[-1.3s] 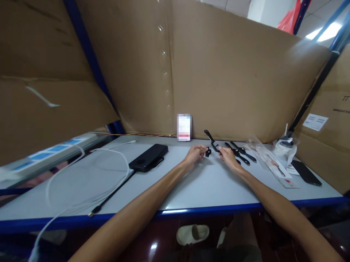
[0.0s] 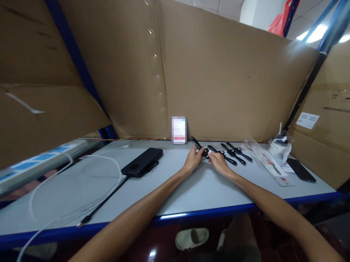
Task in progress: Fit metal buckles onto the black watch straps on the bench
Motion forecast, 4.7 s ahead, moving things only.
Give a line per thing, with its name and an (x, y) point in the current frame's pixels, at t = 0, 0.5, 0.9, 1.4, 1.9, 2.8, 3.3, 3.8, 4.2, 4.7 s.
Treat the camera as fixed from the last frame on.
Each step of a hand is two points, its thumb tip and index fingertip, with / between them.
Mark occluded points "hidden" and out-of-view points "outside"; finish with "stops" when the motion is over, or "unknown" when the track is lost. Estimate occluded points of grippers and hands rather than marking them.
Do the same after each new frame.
black watch strap: (205, 153) (204, 152) (203, 154) (203, 153) (203, 153) (204, 152) (215, 144) (211, 148) stops
left hand: (206, 148)/(202, 151) (206, 149)/(204, 156) (208, 146)/(206, 152) (210, 147)/(210, 152) (210, 147)/(209, 153) (206, 143)/(208, 150) (195, 152)/(195, 149) (201, 152)/(198, 151) (197, 154)/(196, 154) (194, 157)/(197, 157)
right hand: (209, 152)/(209, 163) (206, 152)/(209, 163) (205, 153)/(208, 164) (206, 152)/(208, 164) (206, 152)/(208, 164) (209, 149)/(210, 161) (219, 142)/(218, 152) (215, 146)/(214, 157) (214, 148)/(213, 158) (213, 148)/(212, 159)

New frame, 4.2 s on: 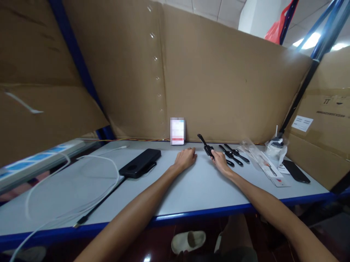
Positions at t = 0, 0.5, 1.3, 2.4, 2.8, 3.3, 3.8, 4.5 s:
black watch strap: (208, 149) (208, 151) (207, 151) (203, 157) stops
left hand: (195, 155)/(194, 156) (192, 158)/(195, 158) (196, 148)/(198, 147) (202, 155)/(205, 155) (202, 157)/(205, 157) (202, 156)/(203, 156) (202, 156)/(203, 156) (200, 159)/(203, 160)
right hand: (212, 149)/(211, 159) (211, 150)/(210, 161) (211, 151)/(209, 161) (206, 157)/(205, 164) stops

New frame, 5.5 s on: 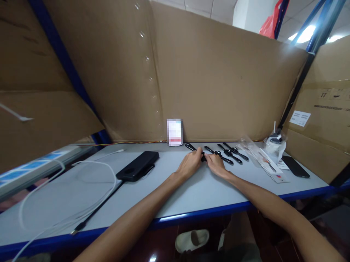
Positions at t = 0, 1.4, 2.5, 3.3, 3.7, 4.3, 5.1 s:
right hand: (206, 154)/(205, 164) (205, 154)/(205, 163) (206, 154)/(204, 162) (206, 154)/(205, 162) (206, 156)/(208, 160) (205, 161)/(207, 160) (205, 162)/(207, 161)

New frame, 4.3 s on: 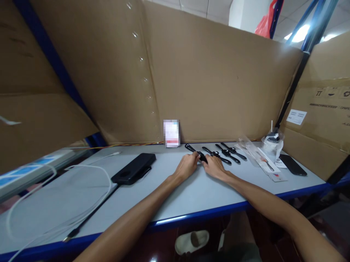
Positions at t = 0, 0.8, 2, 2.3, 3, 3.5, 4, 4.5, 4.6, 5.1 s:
left hand: (198, 157)/(198, 161) (195, 160)/(198, 160) (197, 155)/(202, 156) (196, 155)/(203, 152) (197, 155)/(203, 153) (197, 155)/(201, 152) (201, 156)/(202, 158) (196, 156)/(200, 154) stops

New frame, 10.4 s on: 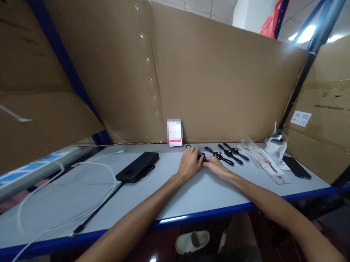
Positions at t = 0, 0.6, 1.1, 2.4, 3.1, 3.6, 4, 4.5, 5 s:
black watch strap: (202, 156) (202, 156) (203, 157) (214, 155) stops
black watch strap: (235, 151) (235, 151) (235, 151) (235, 151) (235, 150) (213, 144) (199, 156) stops

